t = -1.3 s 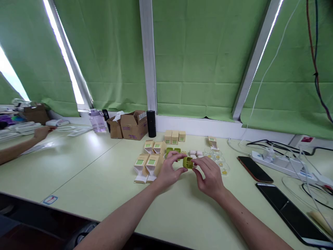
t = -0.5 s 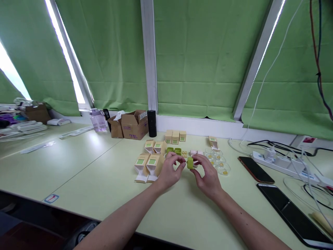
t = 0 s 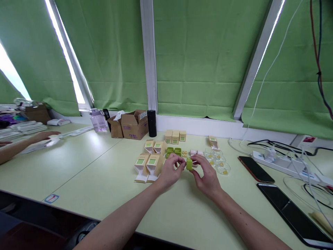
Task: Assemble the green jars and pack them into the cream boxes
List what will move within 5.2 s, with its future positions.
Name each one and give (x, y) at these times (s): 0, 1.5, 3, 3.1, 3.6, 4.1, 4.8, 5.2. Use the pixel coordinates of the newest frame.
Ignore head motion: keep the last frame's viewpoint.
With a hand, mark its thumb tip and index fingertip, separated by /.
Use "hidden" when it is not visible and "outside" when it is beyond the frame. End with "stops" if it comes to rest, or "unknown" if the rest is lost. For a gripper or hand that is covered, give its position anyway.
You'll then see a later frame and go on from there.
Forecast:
left hand: (185, 164)/(185, 166) (184, 163)/(184, 166) (184, 161)/(182, 164) (182, 160)/(182, 163) (183, 167)/(186, 155) (186, 169)/(189, 157) stops

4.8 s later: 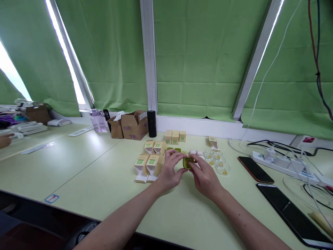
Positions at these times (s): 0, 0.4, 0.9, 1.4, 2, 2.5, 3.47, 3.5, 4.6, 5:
green jar lid with cream loop: (188, 163) (188, 163) (188, 163) (190, 160) (190, 163) (188, 162) (183, 157) stops
left hand: (185, 168)/(188, 157) (186, 168)/(188, 157) (186, 168)/(188, 157) (184, 166)/(187, 154) (184, 168)/(190, 157) (188, 169)/(189, 158) (185, 165)/(180, 152) (185, 165)/(180, 152) (184, 165)/(182, 152) (184, 167)/(184, 153)
right hand: (194, 169)/(185, 161) (193, 169)/(186, 163) (194, 169)/(186, 162) (195, 167)/(191, 161) (197, 159)/(195, 163) (200, 158)/(197, 162) (198, 166)/(195, 162) (198, 165)/(195, 162) (198, 160)/(198, 155) (196, 162)/(195, 155)

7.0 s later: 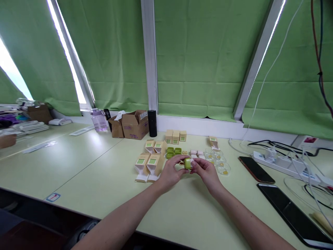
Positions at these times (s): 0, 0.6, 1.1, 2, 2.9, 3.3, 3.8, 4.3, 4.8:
left hand: (187, 170)/(189, 158) (187, 167)/(189, 154) (186, 163)/(186, 151) (190, 162)/(191, 156) (189, 162)/(190, 156) (193, 166)/(191, 157) stops
right hand: (192, 162)/(190, 162) (193, 160)/(192, 160) (190, 163)/(191, 163) (192, 168)/(186, 159) stops

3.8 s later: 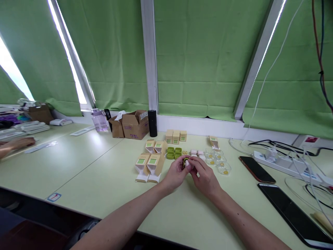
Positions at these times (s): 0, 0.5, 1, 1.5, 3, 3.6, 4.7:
green jar lid with cream loop: (186, 162) (186, 162) (185, 162) (186, 161) (191, 159) (190, 164) (181, 152)
white jar insert: (188, 164) (188, 164) (188, 164) (188, 164) (194, 155) hidden (185, 155)
left hand: (194, 165)/(192, 158) (194, 165)/(192, 158) (194, 165)/(192, 158) (194, 164)/(192, 158) (185, 165)/(188, 154) (185, 166)/(192, 157) (183, 154)/(182, 152)
right hand: (193, 167)/(187, 161) (193, 167)/(187, 161) (193, 167)/(187, 161) (193, 167)/(186, 161) (197, 159)/(195, 155) (195, 159)/(192, 162) (221, 166)/(225, 167)

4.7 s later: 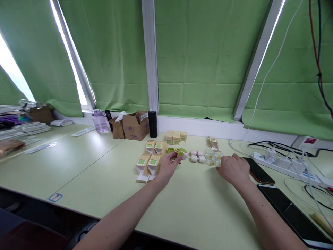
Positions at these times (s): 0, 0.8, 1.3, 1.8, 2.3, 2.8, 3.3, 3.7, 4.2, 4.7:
green jar lid with cream loop: (181, 153) (181, 153) (180, 153) (180, 152) (179, 152) (179, 152) (180, 153) (181, 153) (183, 157) (185, 159)
clear jar with yellow mark: (220, 168) (192, 167) (191, 168) (193, 161) (197, 159) (196, 158) (195, 161) (191, 160) stops
left hand: (183, 155)/(182, 153) (183, 155)/(182, 153) (183, 155)/(182, 153) (181, 154)/(181, 153) (181, 154)/(181, 153) (181, 154)/(182, 153) (182, 155)/(182, 154) (183, 156)/(182, 154) (186, 158)/(185, 157) (188, 161)/(186, 157)
right hand: (221, 167)/(225, 168) (195, 173)/(195, 172) (198, 175)/(192, 159) (198, 164)/(192, 158) (205, 157)/(196, 154) (197, 163)/(200, 152) (196, 167)/(196, 155) (192, 165)/(197, 155) stops

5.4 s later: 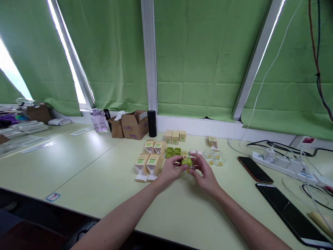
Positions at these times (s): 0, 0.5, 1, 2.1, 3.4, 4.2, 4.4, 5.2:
green jar lid with cream loop: (186, 162) (186, 162) (188, 161) (191, 161) (186, 160) (187, 170) stops
clear jar with yellow mark: (188, 167) (187, 168) (189, 167) (195, 162) (190, 163) (187, 176) stops
cream box with green label: (213, 142) (213, 142) (213, 142) (213, 142) (213, 142) (212, 141) (209, 141) (188, 141)
left hand: (190, 166)/(189, 161) (189, 163)/(188, 159) (186, 160)/(186, 157) (188, 165)/(188, 156) (190, 169)/(187, 155) (188, 178)/(189, 168) (189, 180)/(189, 168) (183, 157)/(185, 152)
right hand: (190, 168)/(191, 156) (190, 168)/(189, 158) (191, 166)/(191, 157) (198, 160)/(194, 155) (204, 156)/(204, 153) (214, 145)/(213, 146) unknown

